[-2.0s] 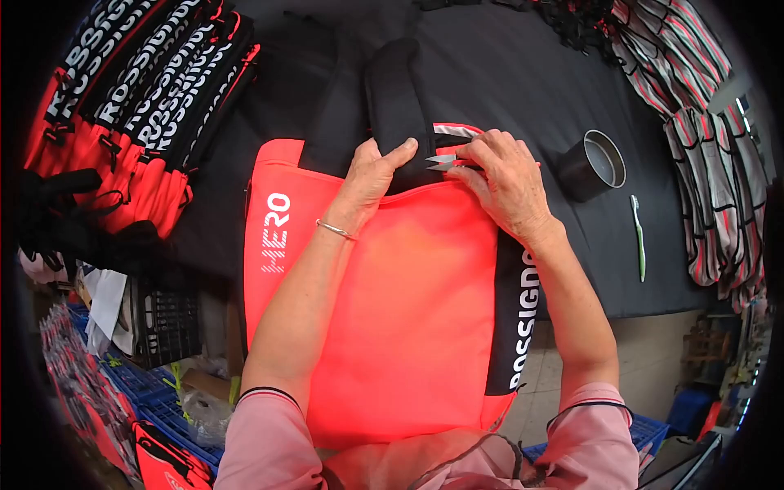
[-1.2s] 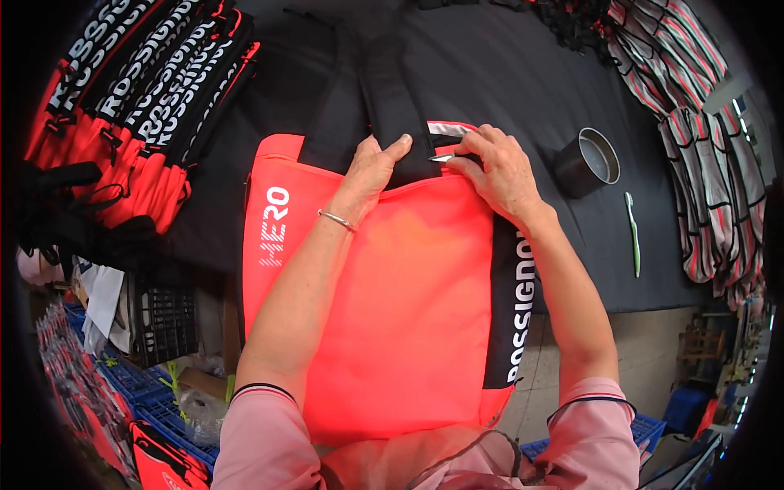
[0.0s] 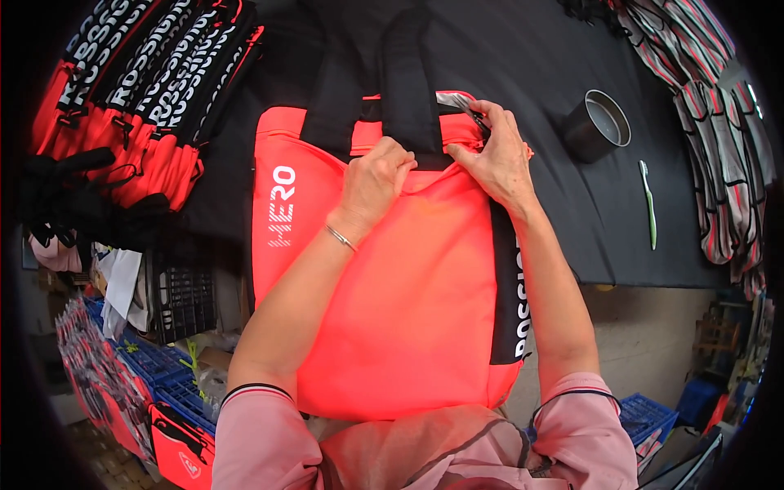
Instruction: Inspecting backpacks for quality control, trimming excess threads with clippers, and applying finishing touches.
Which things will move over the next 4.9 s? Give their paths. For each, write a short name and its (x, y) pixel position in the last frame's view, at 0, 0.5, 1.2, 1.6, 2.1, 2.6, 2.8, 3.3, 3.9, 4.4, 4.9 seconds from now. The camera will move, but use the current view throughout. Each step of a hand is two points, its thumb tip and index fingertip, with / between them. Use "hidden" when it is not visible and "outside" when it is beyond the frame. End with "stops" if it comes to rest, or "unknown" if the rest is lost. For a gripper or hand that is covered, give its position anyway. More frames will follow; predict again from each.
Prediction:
neon red and black backpack: (390, 263) (386, 261) (387, 259) (385, 266) (382, 267) (380, 266) (378, 265) stops
thread snips with orange cord: (479, 120) (447, 113) (408, 149) (407, 79) (389, 154) (389, 151) (388, 152) (388, 149) (385, 149) (389, 145) (390, 142)
left hand: (411, 163)/(407, 158) (382, 156)/(376, 155) (381, 152)/(376, 152) (430, 223)/(417, 218) (322, 188)/(303, 194) (349, 172)/(347, 165) (342, 168)/(337, 167) (341, 171)/(345, 168) (337, 168)/(338, 163) (318, 156)/(319, 150) (345, 169)/(344, 157)
right hand: (455, 147)/(478, 106) (442, 136)/(462, 102) (411, 149)/(419, 135) (380, 89)/(404, 82) (382, 152)/(389, 143) (383, 147)/(392, 143) (386, 154)/(389, 143) (386, 154)/(390, 141) (383, 151)/(390, 140) (380, 147)/(388, 138) (377, 142)/(389, 134)

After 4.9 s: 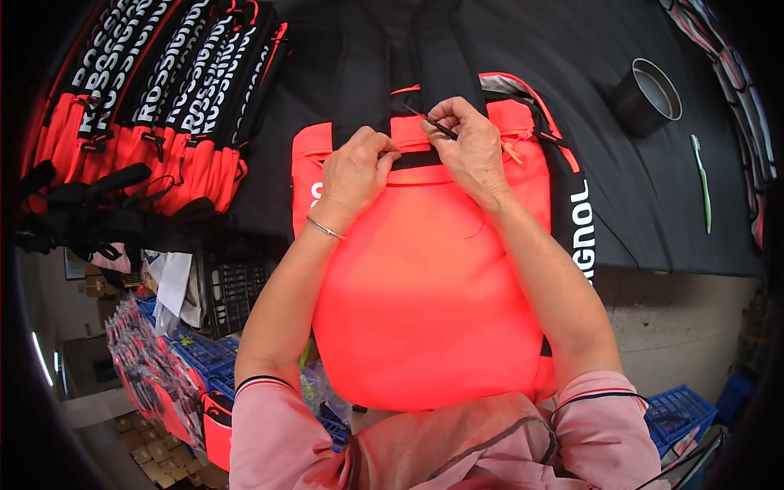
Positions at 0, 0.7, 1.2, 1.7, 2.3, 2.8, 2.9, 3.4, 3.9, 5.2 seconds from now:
thread snips with orange cord: (437, 125) (408, 155) (414, 145) (413, 187) (407, 189) (400, 176) (384, 151) (353, 163) (370, 132) (374, 127)
left hand: (394, 156)/(391, 143) (379, 153)/(373, 154) (395, 175)/(384, 176) (332, 146)/(331, 144) (345, 167)/(343, 163) (334, 172)/(327, 168) (332, 171)/(325, 168) (328, 167)/(323, 166) (289, 170)/(289, 170) (268, 197)/(262, 192)
right hand: (424, 126)/(435, 117) (410, 162)/(423, 145) (412, 160)/(424, 143) (416, 196)/(411, 182) (415, 193)/(408, 181) (386, 190)/(394, 167) (383, 158)/(396, 148) (357, 170)/(368, 153) (364, 143)/(384, 133) (373, 130)/(390, 120)

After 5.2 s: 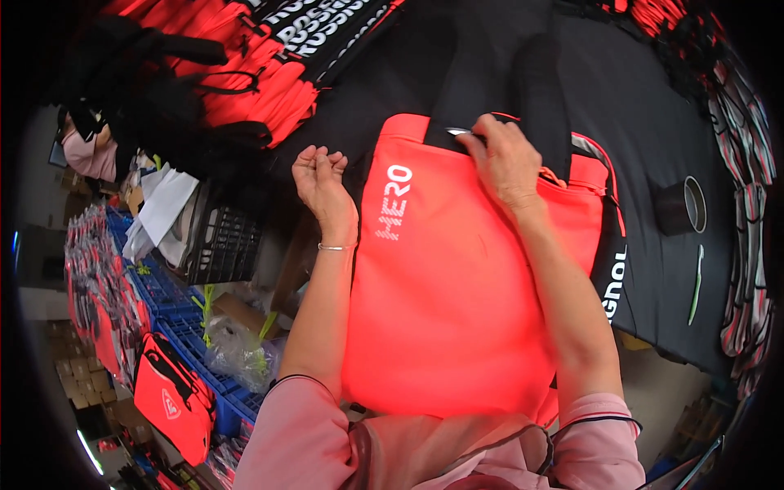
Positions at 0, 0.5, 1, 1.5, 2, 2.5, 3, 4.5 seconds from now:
neon red and black backpack: (472, 269) (456, 290) (466, 295) (486, 314) (501, 315) (487, 327) (487, 326) (478, 324)
thread snips with orange cord: (466, 134) (499, 145) (379, 202) (535, 233) (558, 233) (555, 240) (558, 244) (414, 379)
left hand: (321, 154)/(314, 146) (339, 269)/(348, 256) (388, 358)/(381, 341) (393, 392)/(387, 321) (425, 387)/(410, 331) (426, 388)/(397, 332) (398, 339)/(417, 341) (432, 392)/(421, 342)
right hand: (463, 136)/(483, 134) (480, 148)/(502, 125) (351, 207)/(405, 206) (482, 212)/(495, 234) (534, 211)/(525, 217) (535, 217)/(520, 220) (534, 223)/(526, 227) (435, 385)/(429, 373)

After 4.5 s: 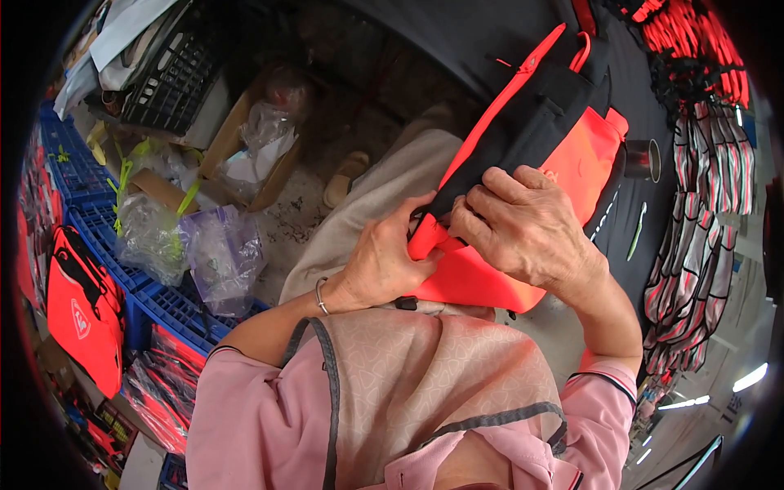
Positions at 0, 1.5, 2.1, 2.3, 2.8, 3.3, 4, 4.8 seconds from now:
neon red and black backpack: (521, 171) (524, 168) (530, 164) (518, 173) (520, 163) (520, 160) (519, 168) (525, 194)
thread snips with orange cord: (448, 222) (443, 220) (448, 190) (481, 144) (451, 214) (458, 212) (462, 223) (531, 158)
left hand: (437, 254)/(429, 195) (437, 257)/(429, 198) (438, 257)/(434, 212) (441, 254)/(434, 204) (440, 256)/(430, 196) (441, 255)/(432, 195) (440, 252)/(433, 193) (441, 260)/(441, 195)
right hand: (472, 231)/(473, 213) (464, 229)/(471, 217) (441, 207)/(449, 154) (467, 173)/(483, 131) (468, 225)/(468, 197) (474, 219)/(482, 202) (481, 229)/(490, 217) (501, 162)/(535, 137)

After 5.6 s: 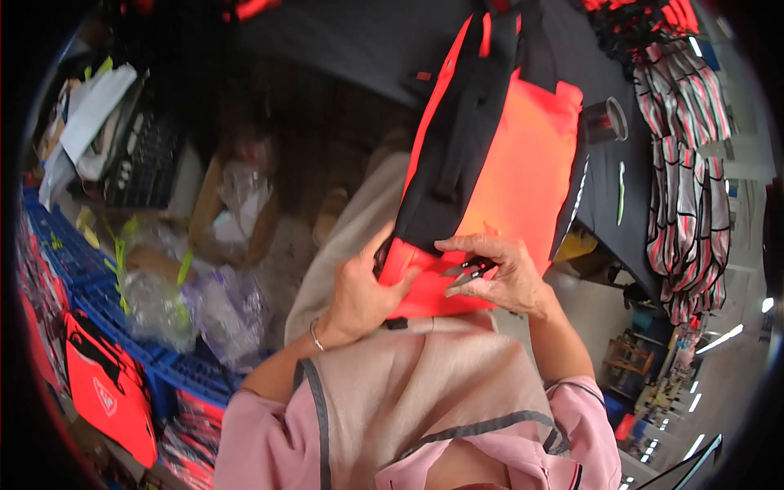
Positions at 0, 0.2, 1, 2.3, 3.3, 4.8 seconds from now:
neon red and black backpack: (490, 184) (489, 171) (479, 169) (430, 152) (457, 153) (483, 148)
thread snips with orange cord: (469, 271) (506, 195) (537, 89) (614, 166) (551, 45) (507, 145)
left hand: (413, 272)/(394, 220) (396, 259)/(378, 214) (377, 273)/(372, 225) (310, 153)/(306, 128) (488, 110)/(493, 98) (491, 204)/(505, 180)
right hand: (450, 299)/(439, 250) (483, 190)/(485, 171) (515, 74)/(517, 91) (607, 150)/(599, 149) (548, 39)/(538, 53) (484, 151)/(475, 159)

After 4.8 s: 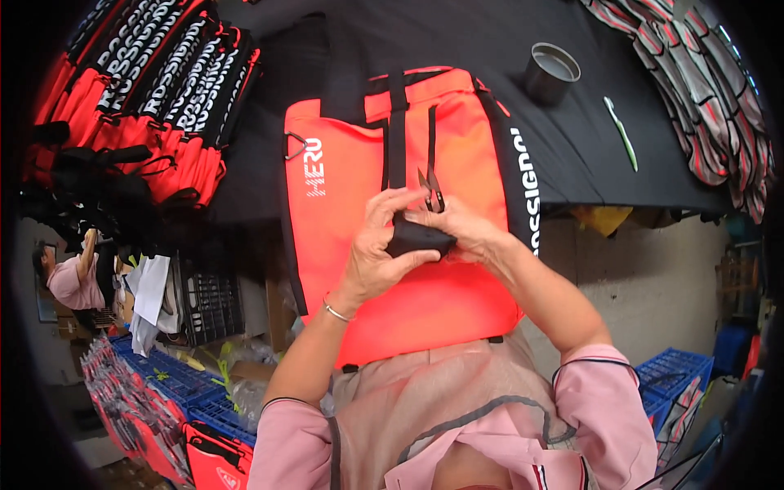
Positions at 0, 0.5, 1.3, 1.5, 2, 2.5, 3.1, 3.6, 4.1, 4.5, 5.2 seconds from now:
neon red and black backpack: (404, 214) (413, 213) (418, 211) (419, 213) (412, 216) (406, 228) (410, 241) (415, 234) (411, 239) stops
thread snips with orange cord: (432, 191) (514, 211) (484, 247) (490, 247) (502, 205) (434, 223) (465, 240) (598, 321) (477, 303) (460, 308) (456, 307)
left hand: (436, 260)/(434, 234) (459, 244)/(459, 226) (462, 258)/(467, 241) (463, 260)/(468, 242) (469, 308)/(472, 300) (454, 317)/(466, 304) (438, 337)/(423, 317) (440, 301)/(435, 287) (436, 304)/(429, 292) stops
right hand: (409, 214)/(410, 223) (508, 223)/(504, 209) (481, 253)/(487, 244) (487, 251)/(491, 247) (477, 218)/(483, 209) (428, 242)/(443, 233) (449, 262)/(455, 244) (586, 328)/(588, 324) (479, 314)/(486, 291) (475, 316)/(480, 305) (481, 314)/(475, 304)

